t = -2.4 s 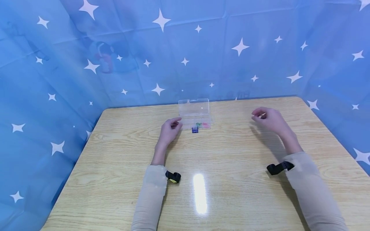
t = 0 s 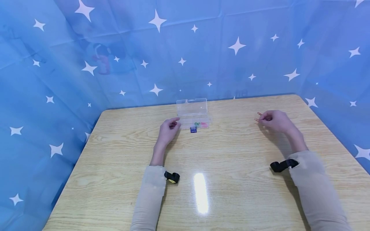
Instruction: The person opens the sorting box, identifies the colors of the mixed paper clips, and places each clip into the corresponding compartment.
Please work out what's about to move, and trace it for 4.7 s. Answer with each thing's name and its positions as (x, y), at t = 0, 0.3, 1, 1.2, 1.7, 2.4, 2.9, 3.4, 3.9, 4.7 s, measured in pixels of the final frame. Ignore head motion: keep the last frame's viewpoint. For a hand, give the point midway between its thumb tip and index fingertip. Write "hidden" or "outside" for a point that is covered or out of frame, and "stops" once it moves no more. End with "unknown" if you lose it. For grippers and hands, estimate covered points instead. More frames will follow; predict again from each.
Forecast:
red paper clip: (257, 120) (251, 119) (236, 115) (227, 113) (214, 115) (205, 115) (204, 120) stops
right hand: (264, 121) (258, 120) (242, 116) (235, 115) (221, 115) (212, 115) (211, 115) (214, 115) (221, 116) (238, 116)

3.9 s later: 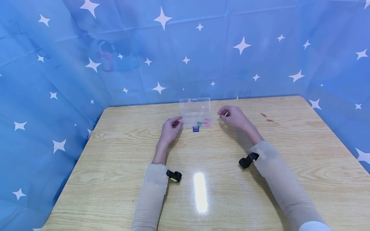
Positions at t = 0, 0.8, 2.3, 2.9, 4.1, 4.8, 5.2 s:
red paper clip: (270, 121) (270, 121) (270, 121) (270, 120) (259, 116) (240, 114) (229, 113)
right hand: (224, 116) (241, 116) (274, 119) (278, 121) (265, 117) (247, 115) (236, 114)

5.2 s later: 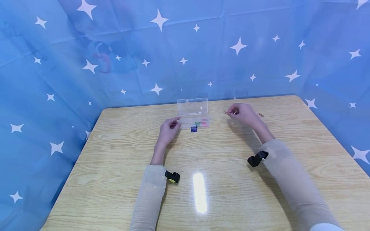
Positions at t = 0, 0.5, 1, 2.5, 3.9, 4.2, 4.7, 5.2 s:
red paper clip: (227, 113) (215, 114) (206, 114) hidden hidden hidden hidden hidden
right hand: (233, 114) (222, 115) (212, 115) (223, 116) (255, 112) (260, 112) (266, 113) (266, 115)

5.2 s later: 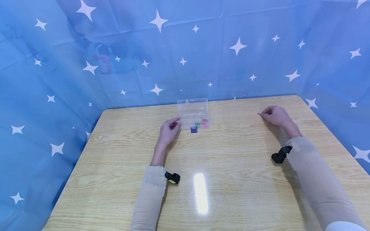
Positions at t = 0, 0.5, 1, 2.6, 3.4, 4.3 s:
red paper clip: (260, 114) (260, 115) (258, 115) (229, 115) (210, 114) (204, 118)
right hand: (267, 115) (267, 116) (264, 116) (235, 116) (216, 115) (210, 116)

